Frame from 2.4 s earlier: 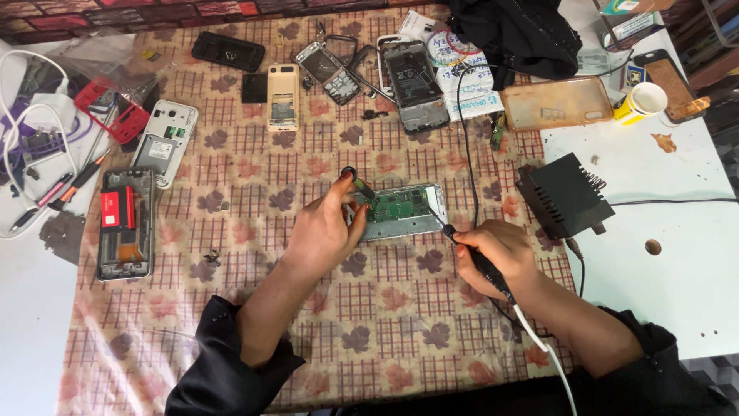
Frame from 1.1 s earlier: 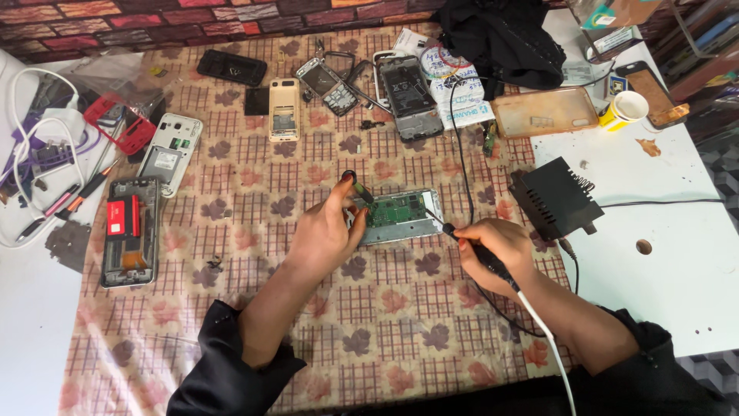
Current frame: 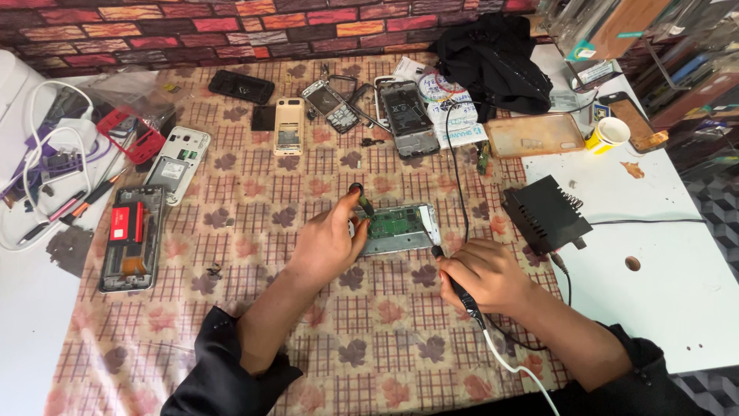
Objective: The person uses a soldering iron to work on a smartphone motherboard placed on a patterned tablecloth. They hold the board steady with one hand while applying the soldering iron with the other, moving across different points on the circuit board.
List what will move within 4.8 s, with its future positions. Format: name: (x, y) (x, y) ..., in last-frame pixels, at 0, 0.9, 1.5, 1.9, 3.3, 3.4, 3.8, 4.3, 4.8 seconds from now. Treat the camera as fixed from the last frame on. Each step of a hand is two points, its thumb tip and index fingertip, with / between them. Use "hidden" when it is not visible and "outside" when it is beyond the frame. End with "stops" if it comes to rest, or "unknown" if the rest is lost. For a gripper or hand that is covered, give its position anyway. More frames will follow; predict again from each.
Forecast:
left hand: (364, 223)/(354, 190) (366, 222)/(356, 192) (366, 223)/(356, 193) (368, 224)/(358, 196) (367, 226)/(357, 194) (367, 225)/(357, 193) (367, 225)/(357, 193) (364, 219)/(347, 190) (359, 217)/(338, 196)

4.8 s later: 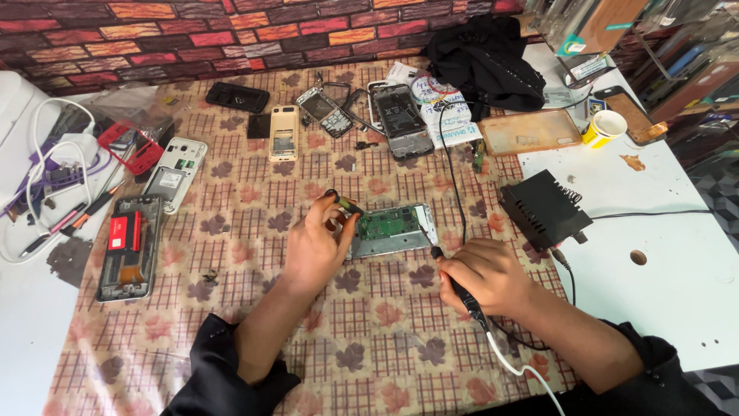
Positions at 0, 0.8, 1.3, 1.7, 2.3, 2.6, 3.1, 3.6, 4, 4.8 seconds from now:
green and black precision screwdriver: (348, 207) (325, 203) (318, 203) (487, 383) outside outside outside outside (458, 351) (336, 205)
left hand: (353, 217)/(330, 195) (333, 210)/(305, 176) (326, 204)/(295, 172) (445, 339)/(469, 352) (326, 257)/(336, 246) (314, 258)/(322, 245) (308, 274)/(314, 259) (313, 287)/(318, 269) (401, 311)/(418, 300) (342, 214)/(309, 190)

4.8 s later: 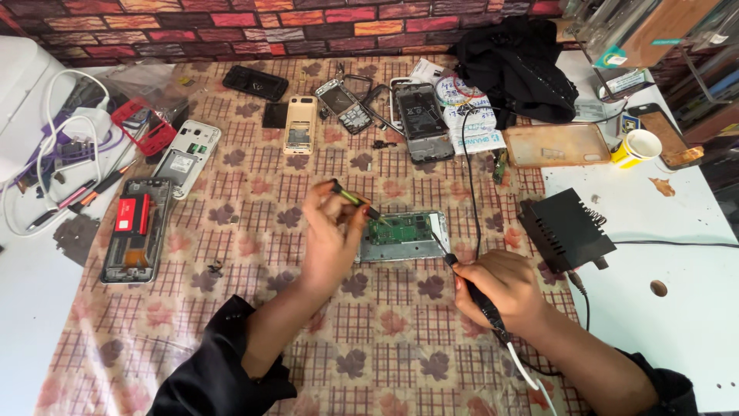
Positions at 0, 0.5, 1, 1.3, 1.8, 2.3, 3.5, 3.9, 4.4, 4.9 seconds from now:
black soldering iron with white cord: (477, 296) (476, 297) (504, 267) (518, 254) (508, 261) (481, 294) (481, 297) (480, 296) (480, 296) (469, 306)
green and black precision screwdriver: (356, 201) (395, 204) (398, 207) stops
left hand: (360, 211)/(330, 184) (398, 218)/(381, 192) (404, 224)/(386, 191) stops
right hand: (461, 277)/(463, 271) (463, 280)/(464, 275) (479, 250)/(477, 249) (485, 237)/(489, 247) (478, 242)/(486, 252) (460, 272)/(468, 272) (459, 276)/(467, 275) (458, 274)/(466, 275) (459, 273)/(467, 274) (451, 280)/(460, 283)

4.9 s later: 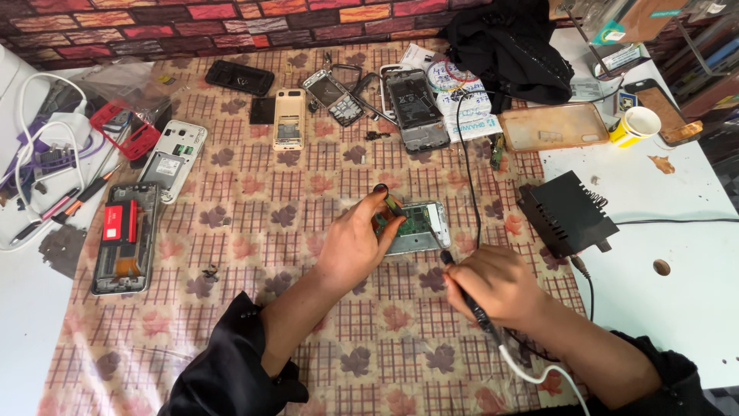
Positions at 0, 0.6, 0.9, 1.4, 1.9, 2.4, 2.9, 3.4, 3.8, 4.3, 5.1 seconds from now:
black soldering iron with white cord: (469, 298) (465, 302) (498, 267) (490, 280) (469, 298) (474, 292) (474, 293) (474, 293) (474, 293) (473, 299) (468, 303)
right hand: (449, 272)/(458, 275) (447, 276)/(457, 276) (470, 241)/(478, 254) (465, 256)/(475, 261) (448, 275)/(457, 276) (452, 269)/(462, 273) (451, 270)/(461, 273) (451, 270)/(461, 273) (451, 269)/(461, 273) (451, 273)/(459, 276) (448, 278)/(457, 280)

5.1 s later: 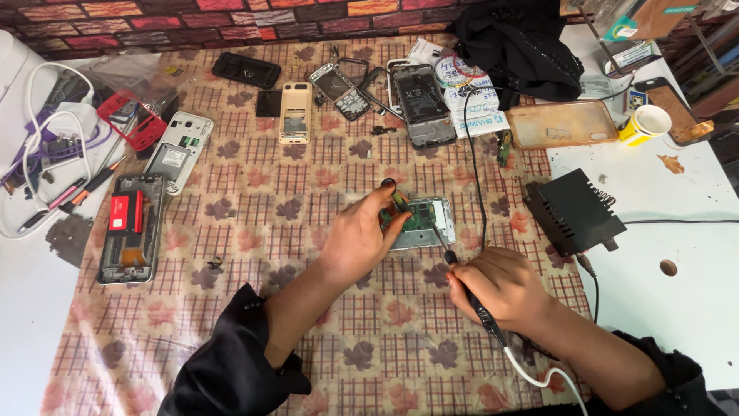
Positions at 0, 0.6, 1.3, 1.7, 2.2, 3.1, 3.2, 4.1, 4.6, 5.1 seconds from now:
black soldering iron with white cord: (472, 298) (477, 294) (468, 308) (490, 290) (469, 310) (469, 311) (469, 310) (468, 310) (502, 275) (517, 247)
right hand: (453, 273)/(462, 275) (455, 268)/(464, 271) (448, 274)/(459, 282) (465, 263)/(476, 269) (453, 283)/(463, 286) (451, 282)/(464, 288) (450, 282)/(463, 286) (448, 280)/(461, 287) (471, 249)/(480, 261) (481, 235)/(484, 243)

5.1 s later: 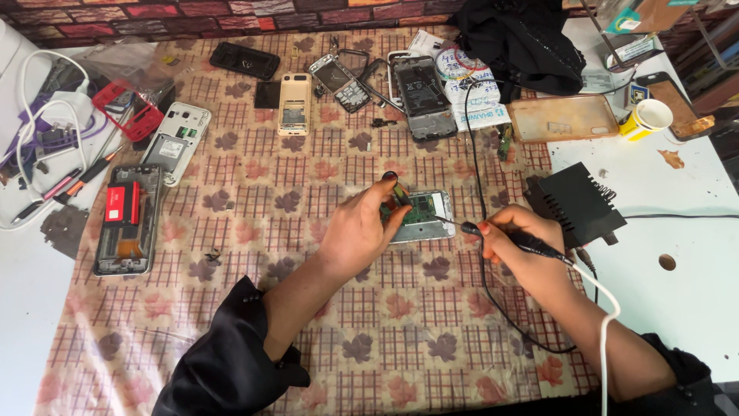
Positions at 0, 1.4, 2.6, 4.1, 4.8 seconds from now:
black soldering iron with white cord: (517, 239) (506, 242) (506, 245) (502, 250) (492, 259)
left hand: (405, 208)/(388, 178) (404, 212)/(389, 187) (402, 211)/(389, 182) (405, 214)/(393, 195) (408, 216)/(399, 199)
right hand: (482, 227)/(485, 235) (475, 239)/(479, 229) (474, 236)/(477, 227) (471, 239)/(475, 231) (468, 250)/(470, 238)

